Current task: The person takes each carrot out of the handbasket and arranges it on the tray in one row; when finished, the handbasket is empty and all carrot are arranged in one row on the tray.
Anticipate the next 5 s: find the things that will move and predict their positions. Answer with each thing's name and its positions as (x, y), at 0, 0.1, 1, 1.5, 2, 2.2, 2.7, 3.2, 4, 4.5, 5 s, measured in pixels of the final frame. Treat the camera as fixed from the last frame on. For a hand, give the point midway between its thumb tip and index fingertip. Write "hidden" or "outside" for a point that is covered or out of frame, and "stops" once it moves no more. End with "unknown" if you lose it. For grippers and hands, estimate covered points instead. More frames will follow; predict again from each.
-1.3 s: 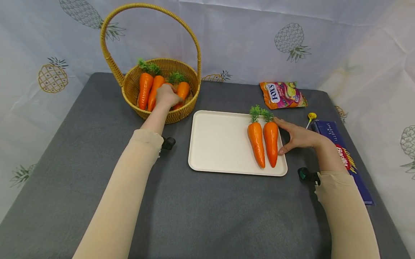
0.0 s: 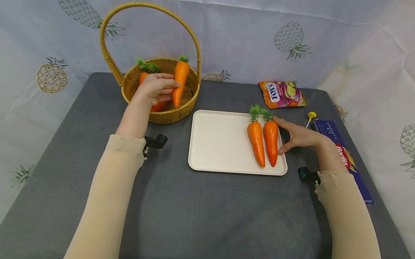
orange toy carrot: (180, 81) (182, 81) (205, 94) (218, 105) (230, 114) (233, 118) (240, 129) (243, 136) (247, 140) stops
left hand: (177, 78) (178, 78) (201, 91) (215, 103) (228, 113) (231, 117) (239, 129) (242, 136) (249, 143) (247, 138) (247, 137)

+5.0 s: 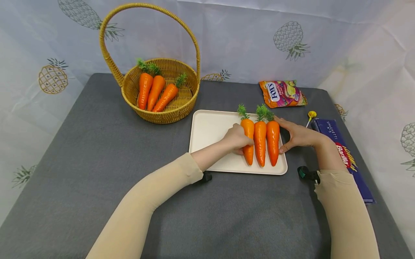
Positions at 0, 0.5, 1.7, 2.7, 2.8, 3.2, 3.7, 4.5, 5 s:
left hand: (247, 136) (247, 138) (242, 135) (239, 114) (236, 110) (213, 89) (186, 71) (165, 70) (165, 76)

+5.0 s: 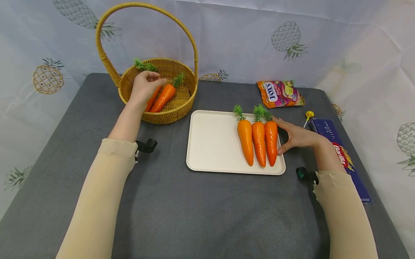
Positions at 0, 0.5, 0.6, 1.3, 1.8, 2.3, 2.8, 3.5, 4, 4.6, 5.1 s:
orange toy carrot: (164, 97) (164, 97) (164, 97) (164, 98) (167, 97) (168, 97) (164, 91) (165, 86) (171, 83) (182, 90) (191, 99)
left hand: (162, 76) (164, 85) (164, 86) (163, 87) (165, 92) (164, 92) (161, 84) (163, 77) (169, 75) (179, 81) (187, 90)

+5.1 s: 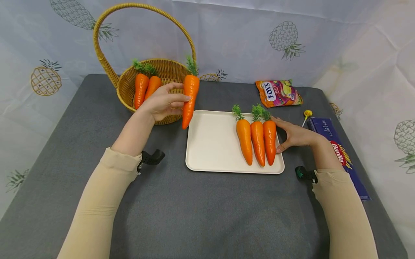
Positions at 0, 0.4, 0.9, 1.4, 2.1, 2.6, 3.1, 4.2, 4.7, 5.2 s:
orange toy carrot: (189, 99) (199, 108) (208, 117) (215, 128) (225, 138) (228, 140) stops
left hand: (186, 90) (195, 98) (206, 109) (215, 122) (226, 134) (229, 137) (232, 140) (232, 138) (231, 139) (226, 132)

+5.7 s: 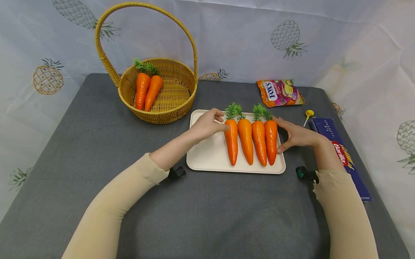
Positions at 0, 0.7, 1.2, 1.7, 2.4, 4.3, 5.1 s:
left hand: (227, 120) (219, 97) (197, 81) (170, 69) (145, 65) (136, 81) (142, 86)

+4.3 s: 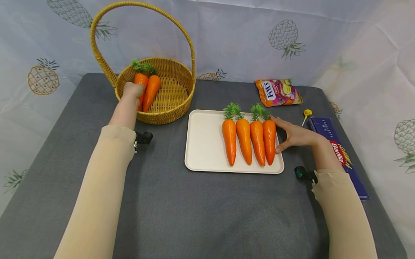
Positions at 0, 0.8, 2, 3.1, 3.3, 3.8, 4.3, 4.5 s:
orange toy carrot: (141, 88) (143, 90) (164, 80) (194, 100) (200, 106) (209, 119) (211, 127) (211, 132)
left hand: (133, 81) (139, 86) (164, 73) (194, 95) (199, 101) (208, 115) (212, 125) (212, 128)

